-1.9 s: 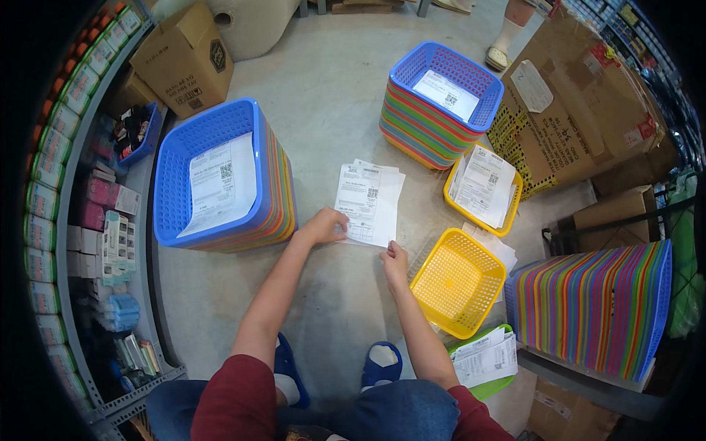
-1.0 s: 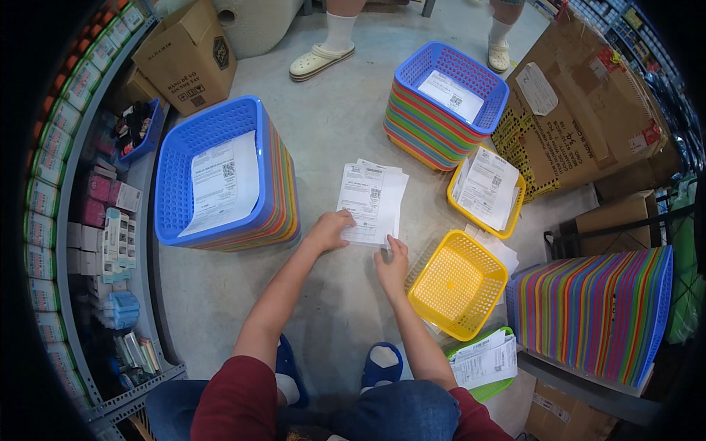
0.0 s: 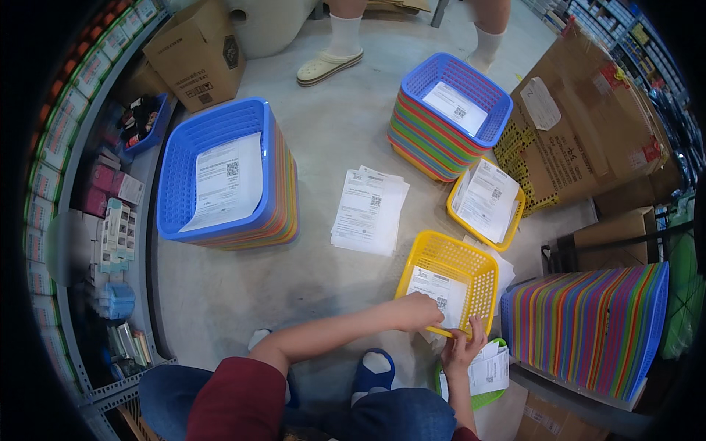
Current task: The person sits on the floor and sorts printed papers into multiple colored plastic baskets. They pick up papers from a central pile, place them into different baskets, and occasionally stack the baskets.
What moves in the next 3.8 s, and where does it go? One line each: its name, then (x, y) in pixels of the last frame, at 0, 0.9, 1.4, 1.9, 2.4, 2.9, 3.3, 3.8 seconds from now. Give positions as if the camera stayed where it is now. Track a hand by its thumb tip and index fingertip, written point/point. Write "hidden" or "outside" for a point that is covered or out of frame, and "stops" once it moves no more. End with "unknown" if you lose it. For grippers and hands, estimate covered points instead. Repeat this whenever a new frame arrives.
yellow plastic basket: (448, 283) (457, 98) stops
printed paper sheet: (437, 297) (457, 103) stops
blue plastic basket: (652, 329) (652, 329) (659, 335) (564, 286) (454, 304) (458, 98) stops
left hand: (432, 326)/(428, 322) (350, 263)/(350, 243) (344, 257)/(341, 237) (342, 255)/(339, 235) (329, 235)/(347, 216) (341, 242)/(352, 225) (346, 248)/(354, 225) (347, 241)/(354, 229)
right hand: (455, 334)/(456, 327) (586, 282)/(620, 257) (616, 366)/(627, 371) (515, 370)/(523, 364) (394, 339)/(406, 317) (369, 264)/(388, 250) (374, 257)/(393, 250) (374, 266)/(377, 256)

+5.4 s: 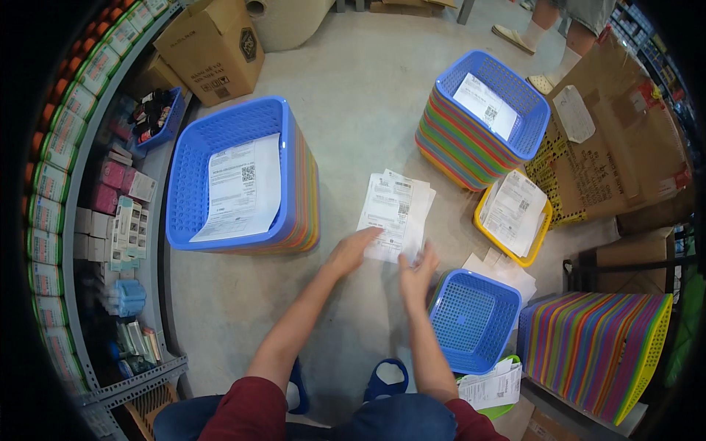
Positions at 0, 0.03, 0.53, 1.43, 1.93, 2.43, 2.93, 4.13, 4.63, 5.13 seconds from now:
blue plastic basket: (473, 321) (473, 321) (473, 321) (464, 325) (479, 322) (504, 83) (493, 97) stops
printed paper sheet: (392, 217) (392, 217) (392, 214) (481, 291) (464, 331) (511, 79) (486, 105) stops
green plastic basket: hidden hidden hidden hidden hidden (465, 318) (465, 318) (477, 304) stops
left hand: (357, 245)/(375, 231) (357, 246)/(375, 231) (371, 254)/(379, 224) (448, 328)/(468, 323) (458, 365)/(461, 357) (368, 252)/(381, 228) (374, 249)/(382, 235) (379, 277)/(389, 271) (377, 254)/(383, 230) (377, 251)/(382, 234)
right hand: (413, 249)/(437, 237) (394, 264)/(425, 253) (393, 266)/(413, 259) (447, 370)/(448, 355) (480, 372)/(480, 370) (500, 112)/(490, 87) (429, 369)/(439, 339) (446, 342)/(453, 323) (393, 254)/(414, 247) (400, 247)/(410, 241)

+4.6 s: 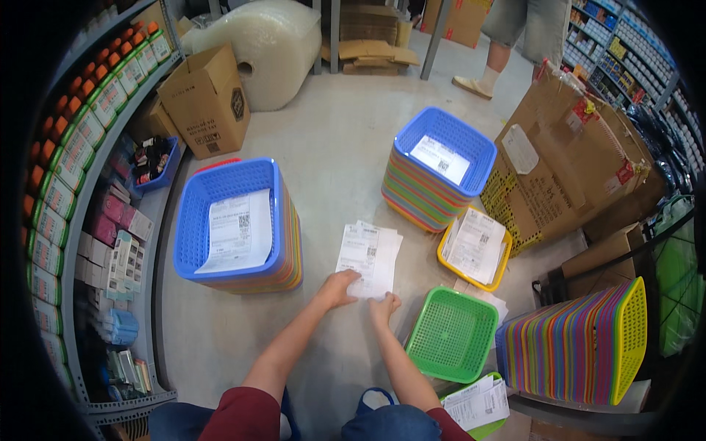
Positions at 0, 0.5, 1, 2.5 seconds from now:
printed paper sheet: (364, 260) (366, 261) (368, 250) (228, 228)
left hand: (354, 298)/(358, 276) (355, 296)/(358, 280) (362, 275)/(363, 273) (349, 289)/(358, 276)
right hand: (370, 299)/(388, 292) (375, 291)/(384, 286) (412, 357)/(417, 337) (371, 301)/(381, 288)

